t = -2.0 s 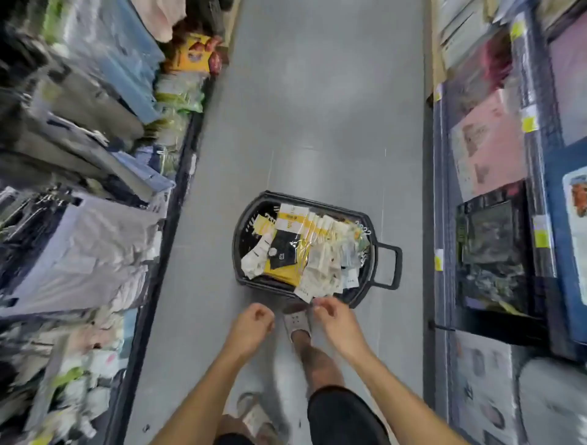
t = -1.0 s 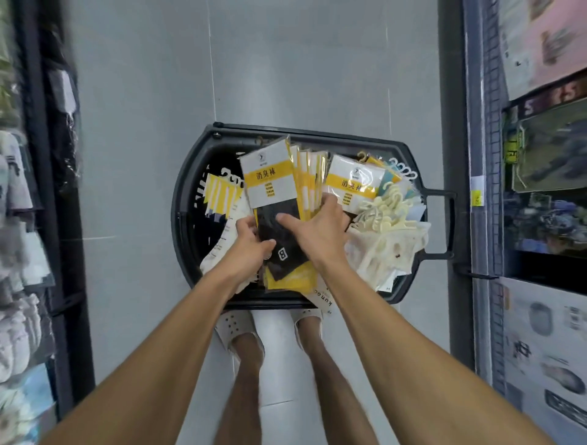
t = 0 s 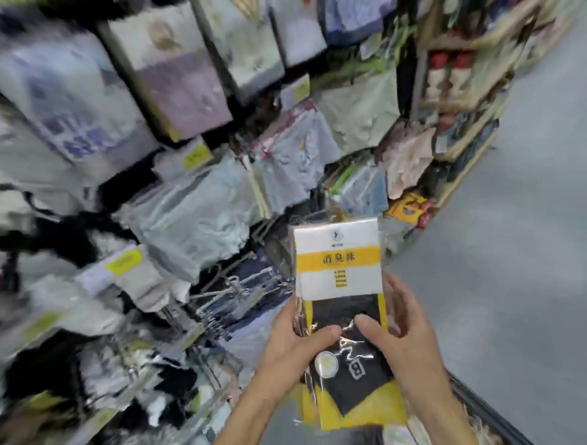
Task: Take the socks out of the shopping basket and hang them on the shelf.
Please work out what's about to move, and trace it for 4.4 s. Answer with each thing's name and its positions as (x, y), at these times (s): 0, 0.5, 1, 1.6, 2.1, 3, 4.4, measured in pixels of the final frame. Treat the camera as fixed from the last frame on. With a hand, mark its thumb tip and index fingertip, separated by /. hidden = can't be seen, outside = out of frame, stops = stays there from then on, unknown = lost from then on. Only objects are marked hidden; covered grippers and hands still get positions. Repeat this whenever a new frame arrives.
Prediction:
black B-logo socks in yellow-white packs: (347, 323) outside hidden hidden outside hidden hidden
left hand: (341, 338)/(326, 300) outside unknown
right hand: (355, 330)/(377, 273) outside unknown

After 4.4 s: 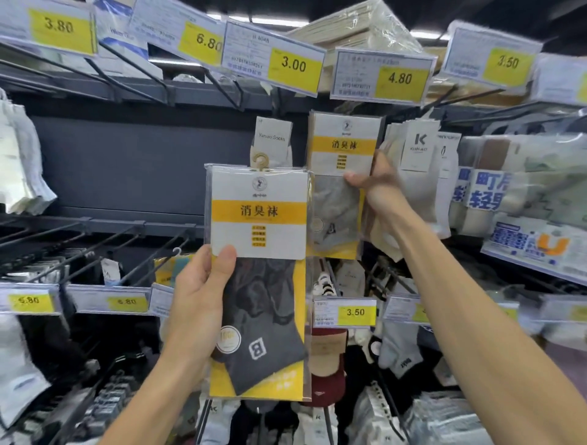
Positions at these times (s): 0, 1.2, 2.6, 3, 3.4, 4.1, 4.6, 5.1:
dark grey socks in yellow-white packs: (258, 283) (368, 207) hidden hidden hidden hidden hidden hidden
left hand: (228, 246)/(246, 241) (307, 273)/(306, 281) outside unknown
right hand: (345, 176)/(355, 158) (379, 168)/(386, 156) outside unknown

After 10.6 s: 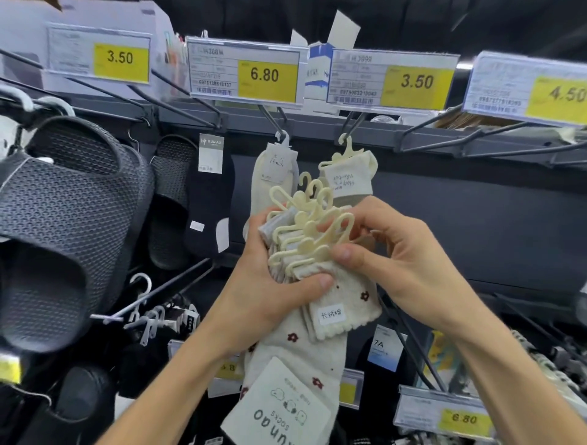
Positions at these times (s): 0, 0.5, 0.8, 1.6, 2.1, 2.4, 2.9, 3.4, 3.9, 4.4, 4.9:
cream socks with red flowers: (307, 344) (299, 324) (347, 216) (330, 197) (340, 180) (340, 180) hidden hidden hidden hidden hidden
light blue Mickey socks: hidden hidden (248, 284) (266, 313) (277, 331) (277, 337) (351, 212) (334, 195) (337, 169) stops
grey cartoon socks: hidden hidden hidden hidden hidden hidden (242, 281) (258, 286) (272, 286) (287, 289) (278, 284)
left hand: (328, 284)/(296, 215) (267, 241)/(274, 231) (243, 241)/(239, 205) (279, 275)/(261, 223) (307, 281)/(282, 225) (285, 250)/(293, 245) (228, 245)/(236, 232) (249, 252)/(255, 235) (267, 257)/(264, 235) (291, 265)/(288, 232) (285, 269)/(291, 216)
right hand: (329, 248)/(324, 234) (352, 216)/(350, 227) (381, 155)/(377, 140) (337, 174)/(332, 151) (304, 234)/(307, 230) (299, 246)/(314, 237) (377, 144)/(385, 135) (358, 127)/(357, 130) (323, 193)/(316, 182) (304, 214)/(297, 201) (296, 214)/(298, 206)

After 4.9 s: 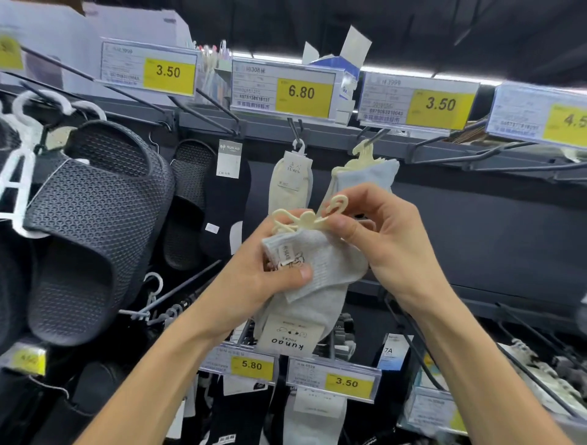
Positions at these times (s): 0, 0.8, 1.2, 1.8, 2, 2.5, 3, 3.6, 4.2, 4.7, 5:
grey cartoon socks: (307, 284) (351, 279) (380, 291) (349, 287) (376, 264) (361, 212) (355, 227) stops
white and beige socks: hidden (308, 296) (313, 251) (307, 291) (330, 273) (325, 223) hidden hidden hidden hidden hidden
left hand: (312, 271)/(317, 222) (333, 217)/(353, 225) (296, 183)/(307, 205) (325, 197)/(348, 205) (328, 216)/(340, 207) (352, 314)/(333, 270) outside unknown
right hand: (323, 221)/(327, 213) (381, 200)/(386, 167) (411, 195)/(417, 157) (364, 195)/(368, 169) (388, 184)/(395, 161) (370, 150)/(368, 139) outside unknown

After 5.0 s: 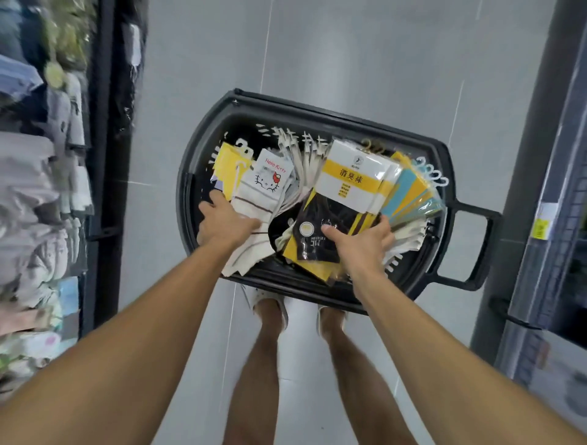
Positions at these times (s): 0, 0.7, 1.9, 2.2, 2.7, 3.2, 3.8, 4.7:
black MC-logo socks in yellow-white packs: (338, 206) (355, 252) hidden hidden hidden hidden hidden hidden
white striped Hello Kitty socks: (257, 206) (233, 245) hidden hidden hidden hidden hidden hidden
left hand: (260, 221)/(220, 199) (268, 222)/(262, 221) unknown
right hand: (323, 223)/(383, 214) (356, 273)/(363, 262) unknown

